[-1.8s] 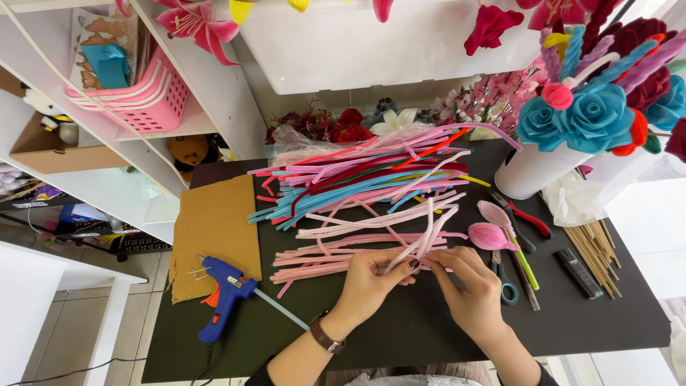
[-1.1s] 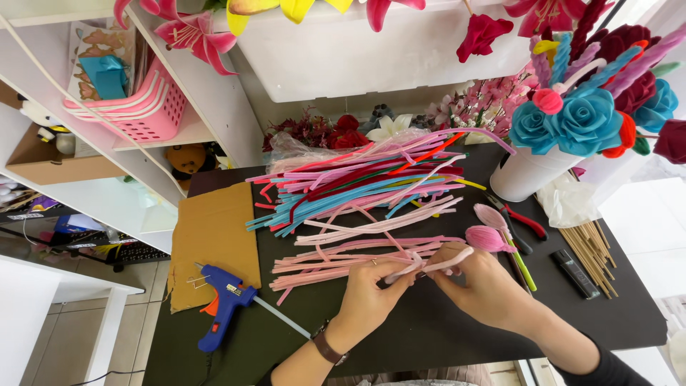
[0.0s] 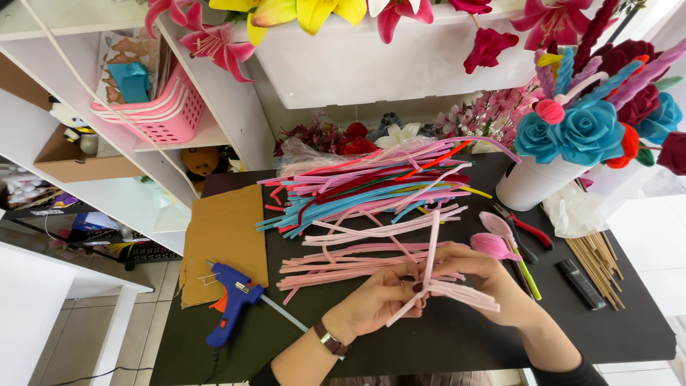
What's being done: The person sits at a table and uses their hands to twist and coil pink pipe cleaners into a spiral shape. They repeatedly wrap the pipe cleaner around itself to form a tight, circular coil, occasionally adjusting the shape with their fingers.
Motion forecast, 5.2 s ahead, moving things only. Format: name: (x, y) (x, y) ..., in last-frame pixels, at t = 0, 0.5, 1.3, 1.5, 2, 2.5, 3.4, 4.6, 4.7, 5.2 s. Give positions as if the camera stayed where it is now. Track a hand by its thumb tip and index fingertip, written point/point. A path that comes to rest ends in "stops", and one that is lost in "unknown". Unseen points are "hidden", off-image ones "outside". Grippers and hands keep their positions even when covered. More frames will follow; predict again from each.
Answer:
pale pink pipe cleaner petal: (429, 285) (416, 259) (413, 270) (411, 271) (405, 264) (406, 267) (412, 279) (417, 282) (415, 278) (411, 271)
left hand: (421, 289)/(416, 283) (407, 262)/(416, 260) (411, 268)/(415, 261) (411, 266)/(414, 260) (403, 260)/(409, 257) (408, 261)/(413, 260) (414, 274)/(418, 269) (420, 278)/(416, 267) (419, 274)/(413, 266) (413, 267)/(409, 255)
right hand: (440, 293)/(424, 286) (420, 261)/(422, 267) (422, 270)/(414, 259) (422, 271)/(423, 260) (410, 291)/(405, 289) (431, 264)/(426, 259) (427, 267)/(419, 265) (419, 270)/(423, 274) (414, 263)/(415, 266) (415, 269)/(410, 266)

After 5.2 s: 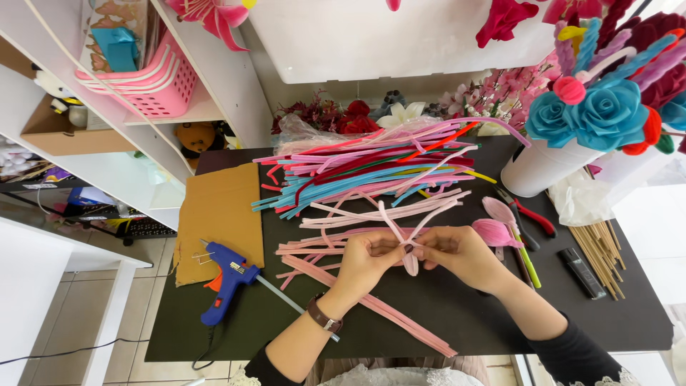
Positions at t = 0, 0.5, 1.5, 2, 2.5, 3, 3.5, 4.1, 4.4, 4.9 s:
pale pink pipe cleaner petal: (411, 255) (410, 259) (410, 253) (404, 249) (398, 246) (405, 260) (401, 263) (399, 250) (393, 245) (415, 267)
left hand: (412, 251)/(410, 239) (412, 252)/(410, 244) (408, 248)/(409, 240) (403, 243)/(404, 236) (395, 235)/(396, 229) (404, 254)/(409, 243) (407, 259)/(398, 229) (393, 239)/(363, 237) (388, 234)/(364, 225) (414, 255)/(403, 246)
right hand: (414, 254)/(410, 250) (424, 261)/(412, 252) (409, 280)/(403, 272) (405, 271)/(402, 269) (408, 280)/(404, 255) (460, 239)/(454, 222) (417, 246)/(414, 245) (448, 247)/(441, 260) (473, 261)/(464, 258) (412, 267)/(412, 250)

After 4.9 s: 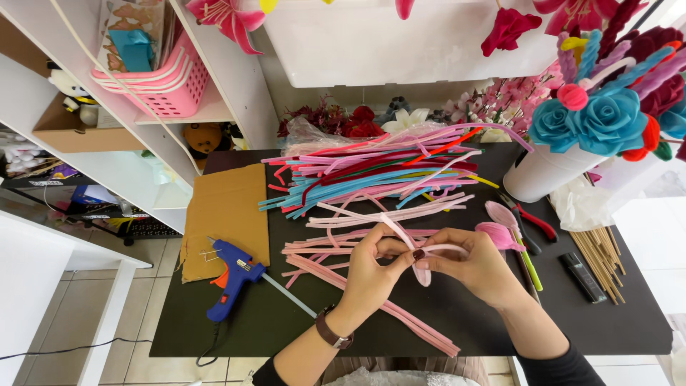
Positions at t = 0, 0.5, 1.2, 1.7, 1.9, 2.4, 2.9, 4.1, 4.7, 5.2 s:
pale pink pipe cleaner petal: (421, 265) (429, 265) (432, 261) (441, 245) (441, 243) (430, 243) (415, 246) (419, 243) (422, 247) (429, 260)
left hand: (420, 253)/(410, 244) (407, 256)/(408, 237) (410, 242)/(405, 235) (339, 256)/(343, 245) (403, 289)/(399, 255) (415, 297)/(428, 239) (422, 256)/(426, 257) (419, 250)/(427, 243) (421, 255)/(425, 252) (433, 272)/(431, 274)
right hand: (418, 265)/(418, 248) (427, 256)/(421, 252) (430, 243)/(426, 249) (450, 231)/(445, 229) (457, 231)/(449, 232) (444, 249)/(434, 249) (428, 266)/(423, 261) (439, 251)/(431, 243) (435, 253)/(431, 243) (442, 245)/(432, 244)

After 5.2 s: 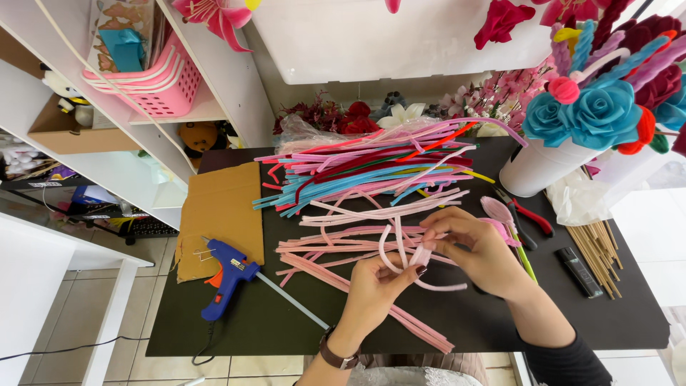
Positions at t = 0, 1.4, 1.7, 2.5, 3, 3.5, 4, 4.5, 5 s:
pale pink pipe cleaner petal: (419, 257) (429, 266) (413, 265) (401, 245) (400, 242) (401, 243) (412, 260) (409, 264) (402, 260)
left hand: (423, 270)/(421, 272) (424, 290)/(424, 258) (420, 281)/(419, 279) (399, 258)/(404, 249) (395, 254)/(405, 245) (394, 254)/(403, 247) (411, 269)/(414, 268) (410, 280)/(414, 280) (387, 267)/(391, 262)
right hand: (432, 243)/(422, 242) (442, 244)/(435, 251) (448, 240)/(423, 231) (415, 248)/(407, 237) (423, 241)/(423, 234) (418, 243)/(412, 237) (425, 237)/(421, 234) (416, 235)/(412, 239) (427, 259)/(422, 260)

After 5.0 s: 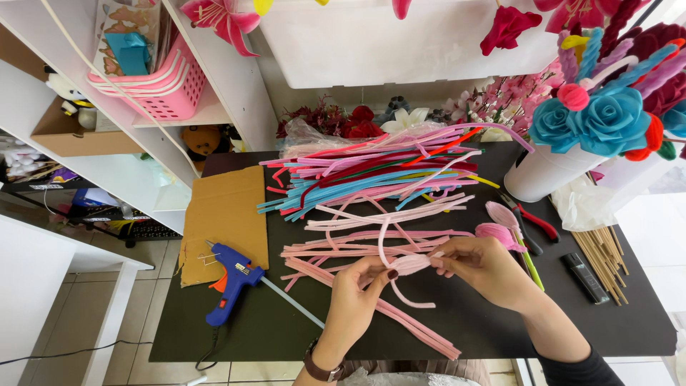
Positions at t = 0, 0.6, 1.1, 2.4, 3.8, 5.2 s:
pale pink pipe cleaner petal: (409, 265) (405, 269) (397, 271) (404, 273) (408, 273) (405, 244)
left hand: (395, 272)/(398, 267) (392, 272)/(394, 265) (381, 271)/(385, 267) (379, 277)/(386, 270) (393, 282)/(389, 264) (408, 264)/(412, 259)
right hand: (434, 264)/(429, 264) (430, 267)/(420, 265) (422, 272)/(412, 269) (428, 271)/(422, 268) (435, 275)/(429, 272) (451, 235)/(455, 221)

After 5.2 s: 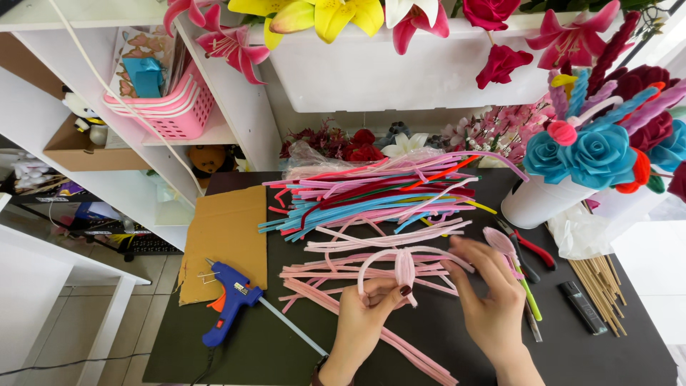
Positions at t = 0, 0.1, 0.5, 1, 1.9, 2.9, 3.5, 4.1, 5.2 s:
pale pink pipe cleaner petal: (404, 269) (405, 269) (411, 271) (410, 270) (421, 281) (438, 324) (410, 278) (414, 286) (427, 284)
left hand: (406, 290)/(410, 284) (407, 290)/(410, 285) (416, 290)/(417, 284) (412, 291)/(413, 282) (418, 301)/(409, 288) (431, 351)/(439, 343) (420, 300)/(416, 290) (424, 306)/(421, 297) (417, 305)/(415, 297)
right hand: (448, 262)/(452, 249) (440, 270)/(439, 261) (423, 295)/(418, 287) (418, 294)/(414, 289) (425, 290)/(419, 271) (439, 342)/(411, 316) (440, 287)/(435, 272) (432, 298)/(429, 293) (434, 273)/(430, 269)

